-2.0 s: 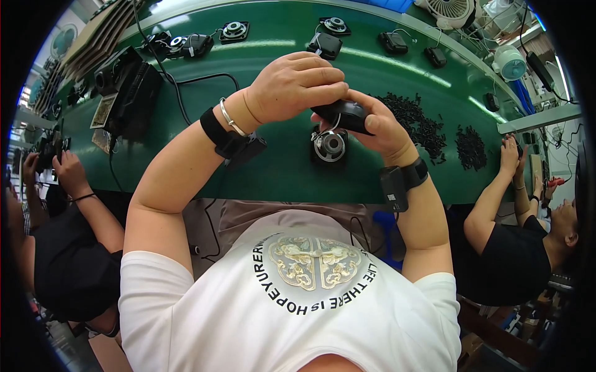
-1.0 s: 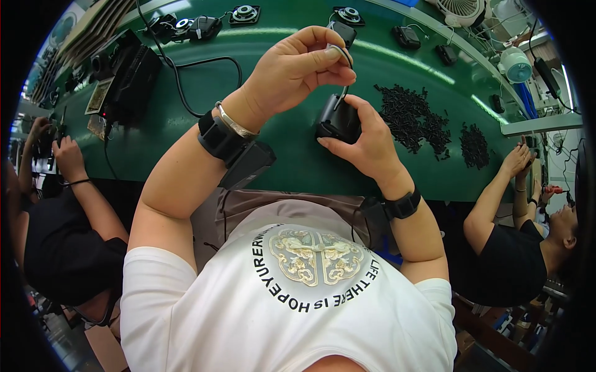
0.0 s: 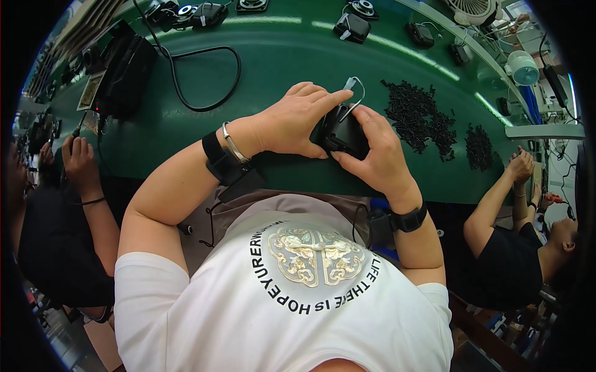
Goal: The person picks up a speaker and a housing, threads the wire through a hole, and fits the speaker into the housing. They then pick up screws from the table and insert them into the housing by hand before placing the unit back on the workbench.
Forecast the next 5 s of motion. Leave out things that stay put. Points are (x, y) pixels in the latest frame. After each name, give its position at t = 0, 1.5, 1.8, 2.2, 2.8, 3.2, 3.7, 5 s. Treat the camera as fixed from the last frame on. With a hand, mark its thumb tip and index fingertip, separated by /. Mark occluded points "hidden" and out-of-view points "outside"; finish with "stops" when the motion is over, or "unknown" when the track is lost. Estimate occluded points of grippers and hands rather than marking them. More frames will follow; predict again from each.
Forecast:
black plastic speaker housing: (345, 132) (341, 138) (343, 139) (343, 139) (335, 137) (326, 152) (311, 154) (324, 153)
left hand: (320, 152)/(352, 93) (321, 152)/(348, 92) (323, 153)/(352, 95) (321, 155)/(349, 97) (323, 160)/(333, 136) (324, 174)/(333, 148) (315, 172)/(326, 148) (308, 171)/(330, 147)
right hand: (340, 152)/(353, 106) (344, 160)/(347, 111) (346, 161)/(348, 114) (347, 160)/(346, 114) (326, 156)/(346, 116) (329, 149)/(341, 122) (312, 128)/(321, 125) (336, 170)/(333, 124)

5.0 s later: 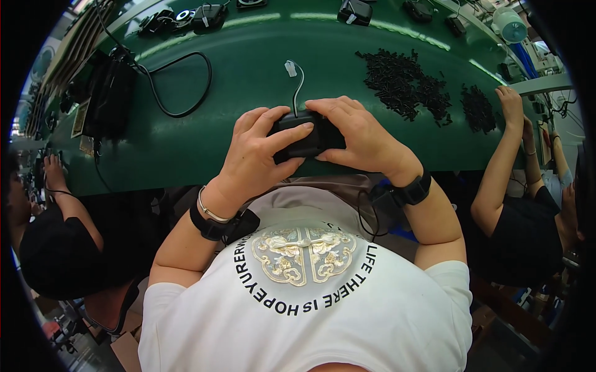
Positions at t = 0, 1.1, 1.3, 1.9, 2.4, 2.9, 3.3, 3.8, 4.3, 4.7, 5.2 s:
small black screw: hidden hidden hidden (408, 112) (311, 107) (308, 108) (302, 118) hidden hidden hidden hidden
right hand: (324, 153)/(308, 104) (407, 120)/(410, 114) (405, 118)/(409, 112) (411, 109)/(410, 106) (311, 109)/(315, 109) (311, 107)/(319, 105) (310, 114)/(315, 108) (398, 124)/(401, 117) (330, 150)/(328, 147) (326, 148)/(327, 143) (400, 110)/(403, 108)

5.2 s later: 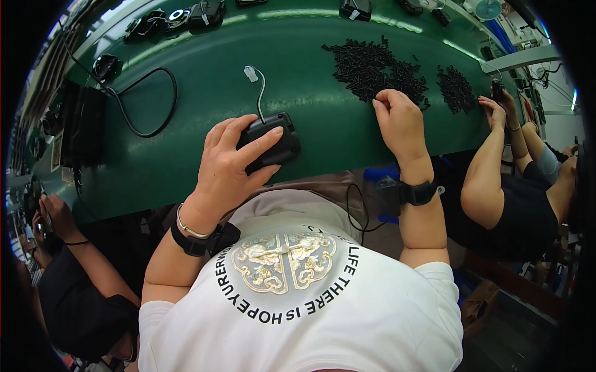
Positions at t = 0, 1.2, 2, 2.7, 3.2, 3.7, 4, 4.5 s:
black plastic speaker housing: hidden (272, 138) (273, 141) (272, 140) (273, 141) (276, 92) outside outside
silver speaker on black plate: hidden hidden hidden hidden hidden (282, 106) outside hidden
small black screw: (375, 99) (271, 160) hidden hidden hidden hidden hidden hidden
small black screw: hidden hidden (382, 100) (256, 124) hidden hidden hidden hidden
right hand: (376, 99)/(380, 96) (280, 166)/(273, 163) (386, 100)/(388, 94) (266, 123)/(261, 120) (289, 115)/(281, 105) (383, 130)/(384, 126) (374, 133)/(376, 130) (374, 140)/(376, 139)

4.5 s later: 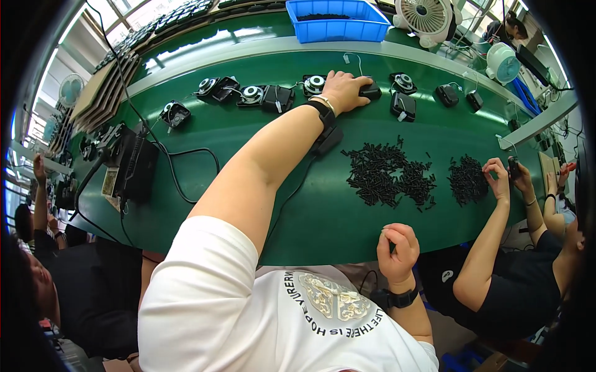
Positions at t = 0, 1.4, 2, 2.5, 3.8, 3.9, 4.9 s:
black plastic speaker housing: (367, 90) (370, 125) stops
black plastic speaker housing: (277, 98) (255, 181) (270, 202) (287, 220) (332, 199) stops
silver speaker on black plate: (315, 85) (318, 201) (325, 210) (323, 212) hidden hidden hidden
left hand: (367, 104)/(370, 82) (314, 220)/(328, 173) (262, 219)/(282, 188) (259, 222)/(277, 208) (283, 197)/(294, 198) (284, 197)/(294, 198) (310, 227)/(312, 177)
right hand: (384, 233)/(386, 233) (374, 229)/(378, 223) (326, 230)/(323, 190) (322, 226)/(324, 191) (336, 225)/(326, 187) (337, 225)/(326, 187) (339, 221)/(325, 185)

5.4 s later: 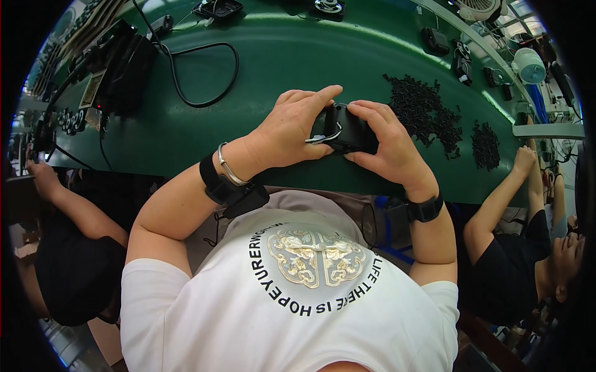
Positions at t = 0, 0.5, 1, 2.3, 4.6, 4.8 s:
black plastic speaker housing: (349, 129) (345, 130) (324, 142) (318, 150) stops
small black screw: hidden hidden hidden (398, 124) (337, 128) hidden
left hand: (325, 149)/(340, 88) (312, 130)/(314, 94) (319, 154)/(333, 127) (310, 171)/(332, 140) (314, 171)/(338, 140) (314, 170)/(337, 140)
right hand: (355, 154)/(350, 106) (344, 154)/(349, 109) (328, 164)/(343, 123) (400, 126)/(406, 121) (346, 133)/(341, 124) (358, 135)/(352, 124)

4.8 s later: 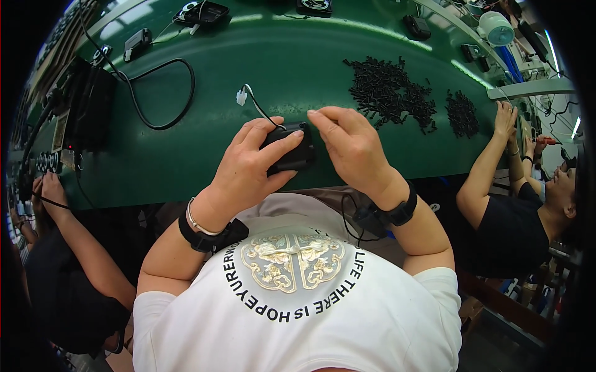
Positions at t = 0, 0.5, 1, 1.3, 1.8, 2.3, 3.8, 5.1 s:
small black screw: hidden (361, 111) (317, 159) (315, 158) hidden hidden hidden hidden
right hand: (323, 128)/(315, 118) (365, 113)/(367, 110) (322, 160)/(322, 154) (315, 160)/(316, 159) (334, 136)/(339, 131) (365, 112)/(365, 107) (378, 122)/(385, 113) (312, 122)/(308, 121)

